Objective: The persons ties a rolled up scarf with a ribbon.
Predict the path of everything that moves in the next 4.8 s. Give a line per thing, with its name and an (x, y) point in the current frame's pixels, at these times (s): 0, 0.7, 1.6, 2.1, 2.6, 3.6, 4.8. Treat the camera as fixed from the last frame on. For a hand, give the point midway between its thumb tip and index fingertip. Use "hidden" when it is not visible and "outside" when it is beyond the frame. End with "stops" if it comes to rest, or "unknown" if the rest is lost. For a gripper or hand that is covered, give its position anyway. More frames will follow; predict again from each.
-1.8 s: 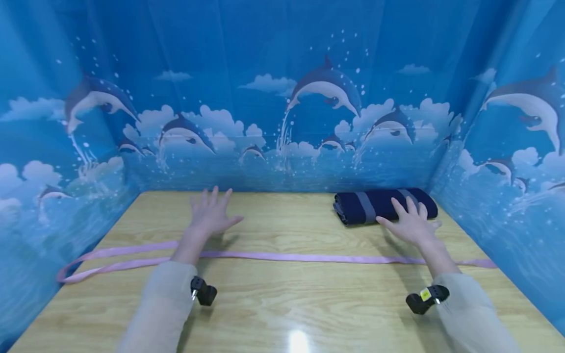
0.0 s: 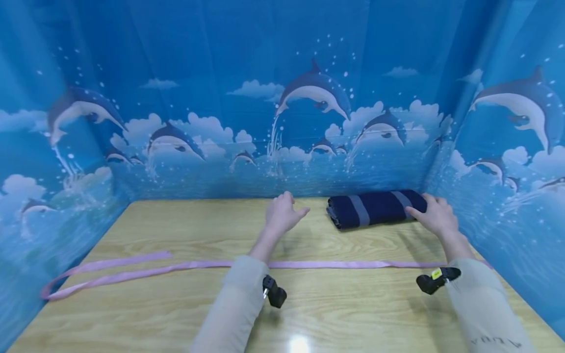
left hand: (301, 207) (326, 210) (346, 222) (353, 227) (353, 228) (339, 222) (329, 219)
right hand: (416, 200) (420, 202) (419, 203) (418, 204) (417, 208) (411, 215) (410, 206)

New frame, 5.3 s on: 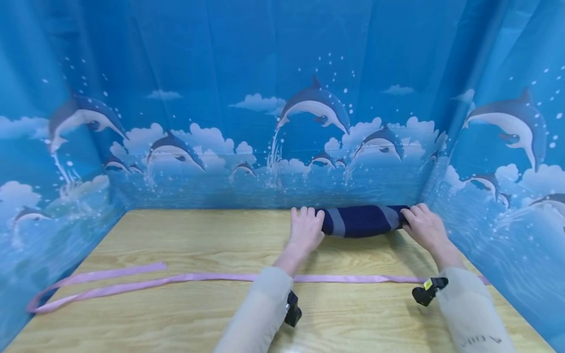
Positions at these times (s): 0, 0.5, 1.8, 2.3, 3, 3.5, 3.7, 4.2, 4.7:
rolled navy scarf with grey stripes: (362, 221) (348, 217) (323, 221) (316, 222) (307, 227) (301, 233) (298, 236) (293, 242) (289, 249)
left hand: (319, 224) (303, 218) (273, 203) (264, 206) (253, 211) stops
right hand: (403, 218) (391, 216) (371, 217) (368, 219) (356, 230) (345, 245) (341, 251) (329, 267) (313, 284)

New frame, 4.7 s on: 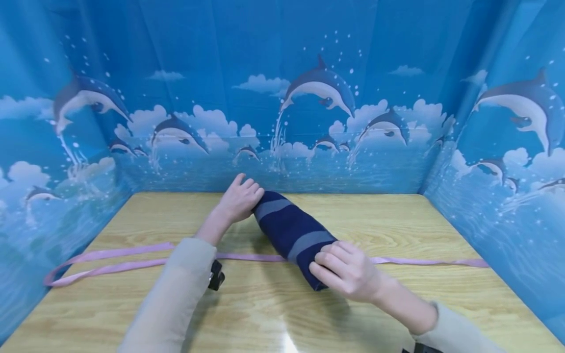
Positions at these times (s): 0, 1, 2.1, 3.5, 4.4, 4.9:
rolled navy scarf with grey stripes: (291, 231) (285, 242) (279, 259) stops
left hand: (256, 199) (267, 197) (261, 213) (249, 219) (227, 232) (226, 255)
right hand: (314, 265) (276, 279) (258, 307) (269, 319) (336, 248) (352, 260)

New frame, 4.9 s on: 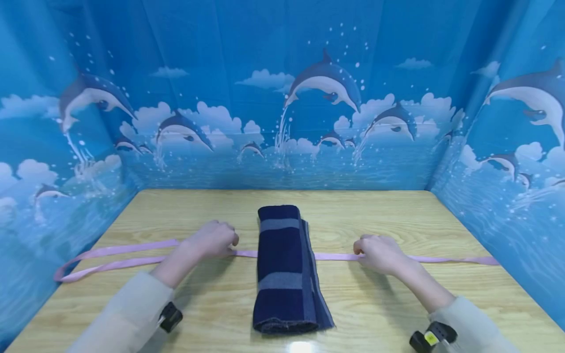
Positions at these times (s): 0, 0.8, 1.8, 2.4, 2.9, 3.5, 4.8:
left hand: (230, 252) (228, 256) (215, 244) (203, 242) (202, 239) (203, 233) (222, 205)
right hand: (358, 258) (362, 260) (369, 248) (380, 242) (383, 238) (374, 223) (369, 206)

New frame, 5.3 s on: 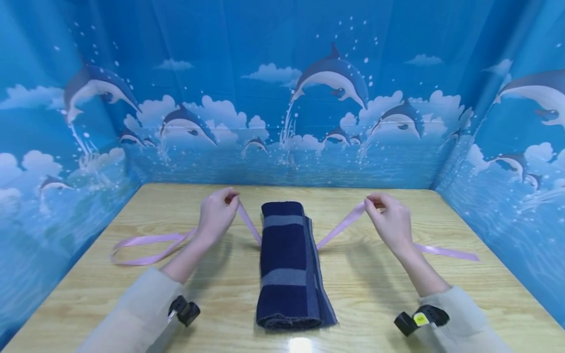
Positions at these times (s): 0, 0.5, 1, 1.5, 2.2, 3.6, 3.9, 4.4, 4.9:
pink ribbon: (257, 237) (258, 236) (259, 236) (262, 233) (264, 230) (265, 231) (296, 195) (299, 207) (300, 210)
left hand: (238, 196) (245, 194) (251, 196) (266, 199) (278, 200) (291, 187) (297, 188) (301, 194) (303, 196)
right hand: (367, 199) (369, 196) (375, 196) (367, 188) (336, 193) (307, 197) (299, 201) (295, 205) (294, 205)

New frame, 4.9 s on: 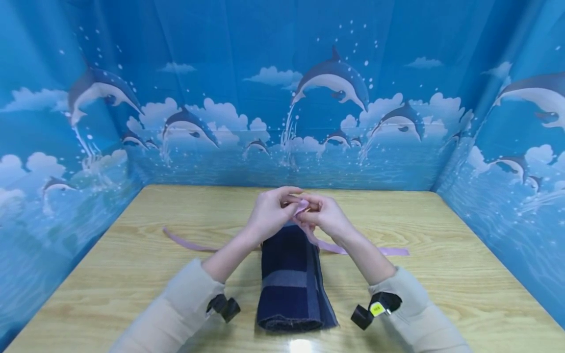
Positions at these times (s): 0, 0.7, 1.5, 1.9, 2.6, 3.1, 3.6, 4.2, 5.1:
pink ribbon: (300, 211) (299, 209) (301, 216) (297, 223) (290, 228) (290, 228) (287, 229) stops
left hand: (303, 197) (302, 200) (294, 208) (292, 211) (270, 217) (261, 216) (244, 217) (235, 214) (217, 212)
right hand: (295, 207) (296, 204) (303, 207) (303, 210) (313, 209) (325, 212) (335, 207) (345, 205) (366, 204)

